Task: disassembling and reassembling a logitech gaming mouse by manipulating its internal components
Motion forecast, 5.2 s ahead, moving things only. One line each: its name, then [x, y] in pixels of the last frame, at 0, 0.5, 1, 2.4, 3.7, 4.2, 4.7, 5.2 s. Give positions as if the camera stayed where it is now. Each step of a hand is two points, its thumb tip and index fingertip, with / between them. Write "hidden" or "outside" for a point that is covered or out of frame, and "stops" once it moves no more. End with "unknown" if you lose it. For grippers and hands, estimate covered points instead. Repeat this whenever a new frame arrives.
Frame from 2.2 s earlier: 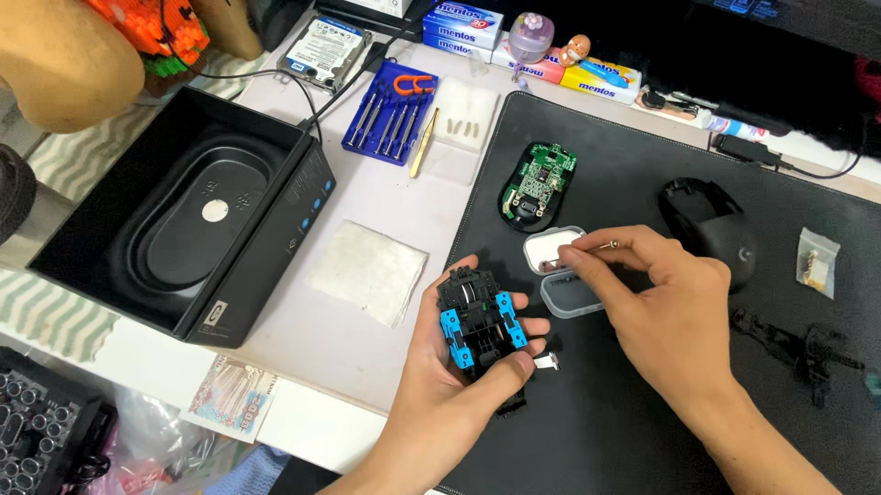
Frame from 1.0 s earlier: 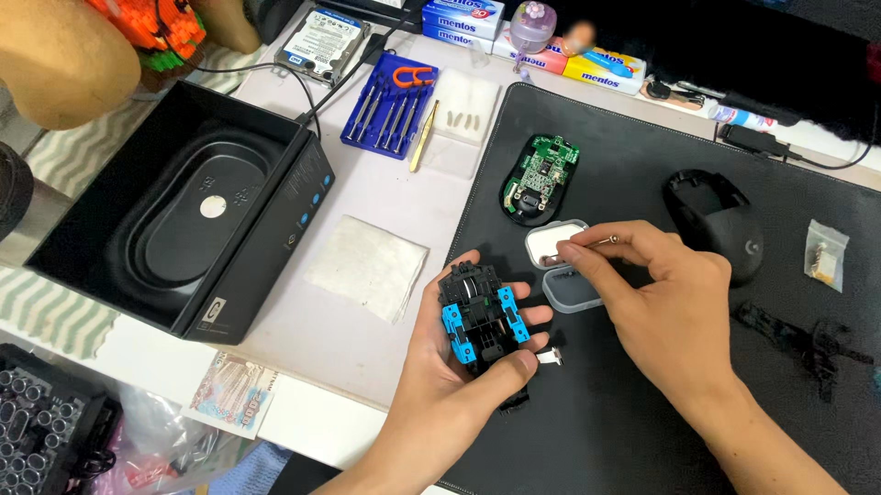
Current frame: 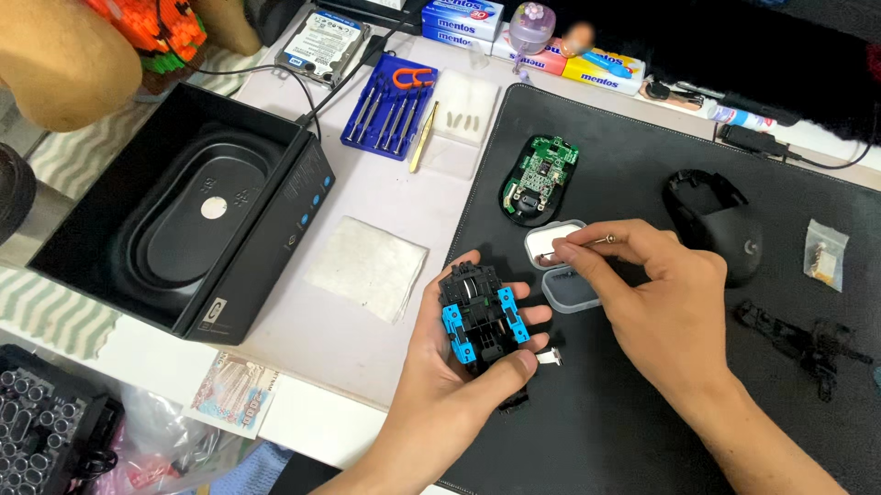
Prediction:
black mouse inner frame with blue side pieces: [483, 322] [481, 319] [483, 320] [483, 322] [496, 337] [504, 350] [510, 361] [508, 357]
small silver precision screwdriver: [581, 246] [610, 293] [584, 333] [594, 324] [563, 352] [564, 359] [588, 360] [594, 350]
left hand: [532, 351]/[486, 258] [528, 349]/[480, 259] [528, 353]/[481, 255] [524, 353]/[482, 255] [530, 374]/[490, 256] [536, 387]/[499, 260] [540, 400]/[512, 270] [545, 383]/[514, 268]
right hand: [566, 246]/[569, 242] [585, 298]/[586, 287] [566, 337]/[571, 323] [609, 315]/[567, 306] [566, 348]/[549, 342] [570, 344]/[551, 350] [562, 348]/[550, 359] [553, 365]/[549, 365]

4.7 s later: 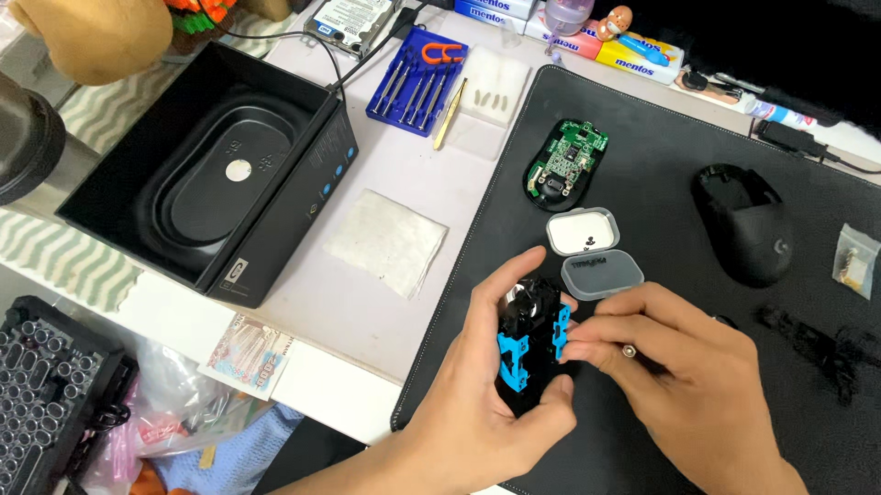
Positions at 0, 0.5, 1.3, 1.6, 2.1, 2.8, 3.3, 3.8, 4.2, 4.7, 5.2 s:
black mouse inner frame with blue side pieces: [531, 344] [530, 340] [505, 321] [502, 317] [498, 314] [504, 326] [510, 333] [498, 322] [497, 323] [500, 325] [506, 332]
small silver precision screwdriver: [608, 349] [615, 341] [683, 294] [642, 355] [606, 358] [605, 368] [600, 369] [608, 368] [601, 373] [594, 376] [586, 365]
left hand: [560, 384]/[539, 252] [566, 368]/[541, 251] [547, 352]/[515, 234] [543, 348]/[510, 232] [541, 345]/[505, 234] [543, 353]/[507, 240] [548, 362]/[513, 244] [540, 348]/[496, 240] [538, 349]/[498, 238] [539, 349]/[499, 241] [548, 358]/[505, 246]
right hand: [583, 336]/[569, 346] [571, 353]/[567, 353] [684, 303]/[650, 268] [642, 356]/[658, 353] [616, 354]/[612, 360] [593, 373]/[621, 371] [603, 367]/[674, 420] [597, 374]/[601, 385] [593, 371]/[595, 389] [593, 363]/[583, 377] [570, 366]/[656, 412]

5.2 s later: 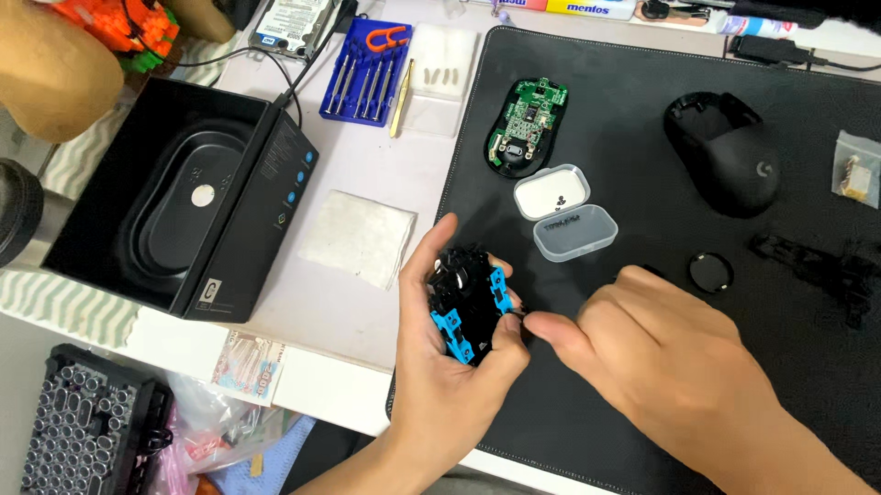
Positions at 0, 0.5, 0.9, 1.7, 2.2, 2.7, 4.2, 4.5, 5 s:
black mouse inner frame with blue side pieces: [468, 307] [468, 305] [462, 307] [459, 287] [460, 297] [469, 304] [535, 83] [570, 112] [617, 145]
small silver precision screwdriver: [551, 326] [552, 326] [562, 328] [704, 220] [646, 203] stops
left hand: [513, 325]/[454, 222] [510, 320]/[452, 223] [506, 319]/[444, 223] [471, 310]/[460, 210] [506, 307]/[479, 222] [474, 266]/[482, 228] [498, 24]/[578, 28] [534, 60]/[624, 74] [586, 108]/[584, 95]
right hand: [535, 329]/[625, 362] [554, 326]/[576, 343] [557, 314]/[578, 351] [688, 226]/[687, 227] [651, 215]/[649, 195] [802, 232]/[800, 220] [737, 227]/[729, 197] [767, 193]/[780, 161] [712, 208]/[793, 110]

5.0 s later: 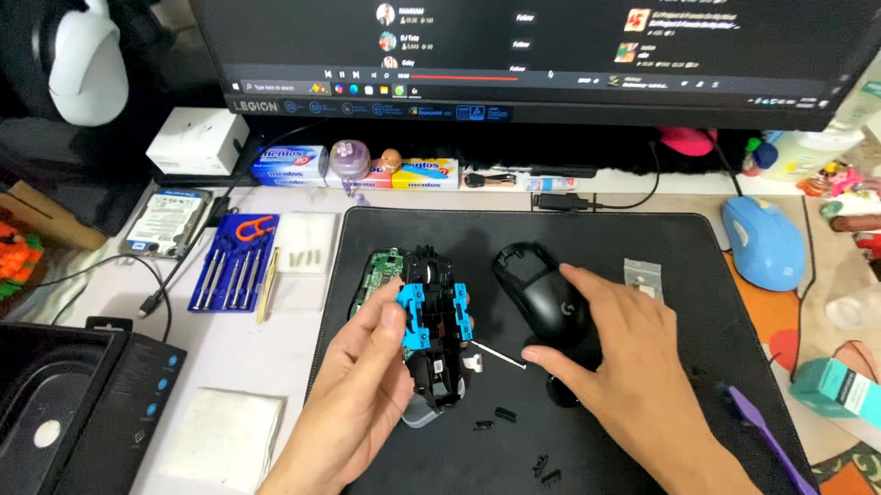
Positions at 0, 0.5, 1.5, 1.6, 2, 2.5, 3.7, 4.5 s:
black mouse inner frame with blue side pieces: [435, 326] [428, 336] [457, 411] [470, 420] [468, 420] [497, 426] [495, 424] [495, 418]
black Logitech mouse top shell: [542, 294] [581, 288] [560, 295] [558, 302] [543, 325] stops
left hand: [394, 312]/[409, 281] [382, 322]/[434, 282] [482, 434]/[397, 408] [486, 438]/[419, 410] [492, 449]/[445, 357] [508, 475]/[477, 382] [513, 480]/[465, 362] [511, 472]/[457, 344]
right hand: [530, 357]/[564, 272] [606, 339]/[615, 275] [571, 351]/[595, 285] [566, 351]/[579, 285] [532, 438]/[539, 336] [535, 455]/[542, 364] [539, 456]/[549, 371] [543, 450]/[560, 364]

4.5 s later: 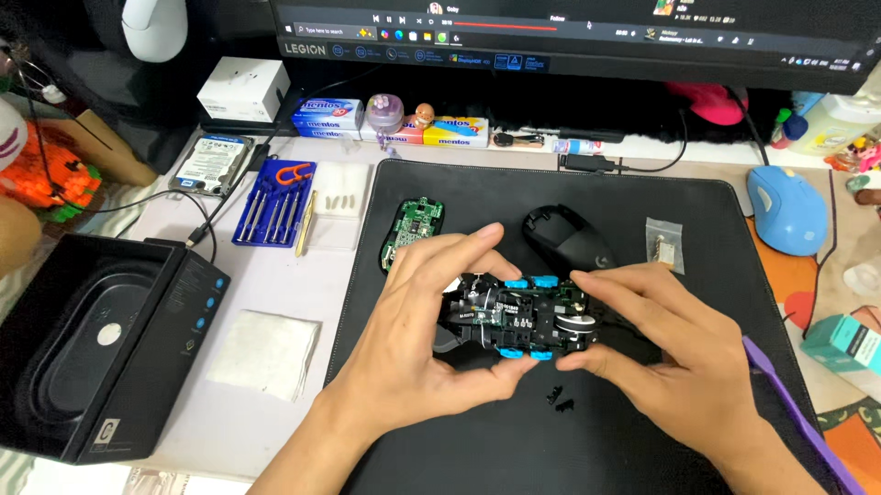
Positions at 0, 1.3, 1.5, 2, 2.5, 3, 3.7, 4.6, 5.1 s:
black mouse inner frame with blue side pieces: [522, 318] [515, 337] [514, 336] [514, 335] [515, 334] [509, 330] [527, 316] [520, 318] [517, 318]
left hand: [534, 360]/[497, 234] [533, 375]/[533, 298] [533, 377]/[533, 297] [534, 380]/[533, 297] [533, 388]/[519, 275] [528, 377]/[511, 295] [522, 367]/[502, 246] [532, 363]/[499, 238] [534, 362]/[508, 251]
right hand: [561, 358]/[582, 280] [553, 373]/[567, 296] [555, 379]/[566, 298] [550, 368]/[565, 295] [557, 368]/[574, 295] [560, 368]/[576, 291] [565, 353]/[592, 279] [561, 358]/[584, 283] [562, 364]/[572, 279]

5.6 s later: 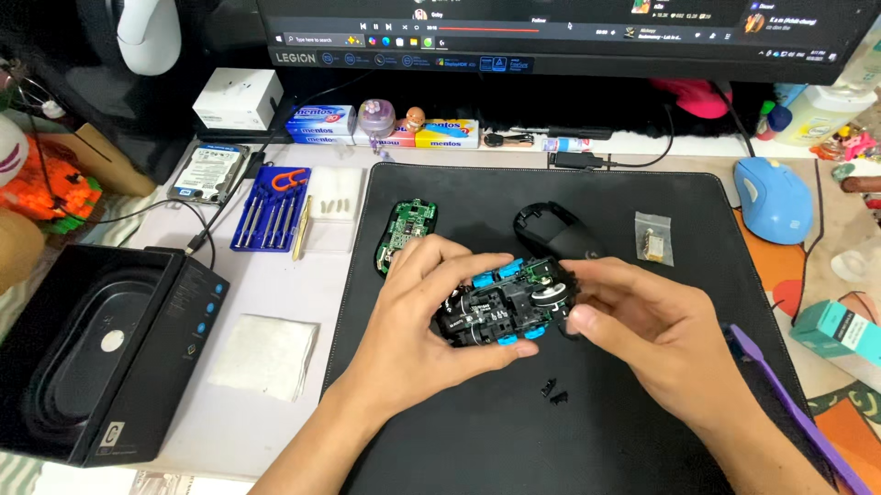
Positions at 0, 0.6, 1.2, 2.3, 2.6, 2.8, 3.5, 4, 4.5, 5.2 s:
black mouse inner frame with blue side pieces: [505, 304] [438, 239] [443, 273] [492, 279] [502, 286] [505, 288] [510, 309] [497, 309] [495, 309] [524, 319]
black Logitech mouse top shell: [559, 235] [569, 246] [584, 222] [556, 262] [546, 267] [548, 272] [537, 289] [532, 294] [530, 299] [586, 308]
left hand: [532, 351]/[511, 260] [415, 243]/[457, 235] [456, 268]/[454, 244] [453, 263]/[453, 246] [497, 285]/[517, 248] [499, 291]/[500, 259] [516, 313]/[508, 268] [516, 312]/[498, 260] [520, 316]/[497, 263] [559, 357]/[517, 281]
right hand: [578, 317]/[560, 267] [612, 262]/[613, 243] [595, 260]/[626, 192] [563, 316]/[587, 238] [558, 325]/[575, 246] [558, 327]/[571, 245] [556, 334]/[552, 250] [553, 331]/[542, 252] [544, 346]/[537, 251] [546, 364]/[582, 270]

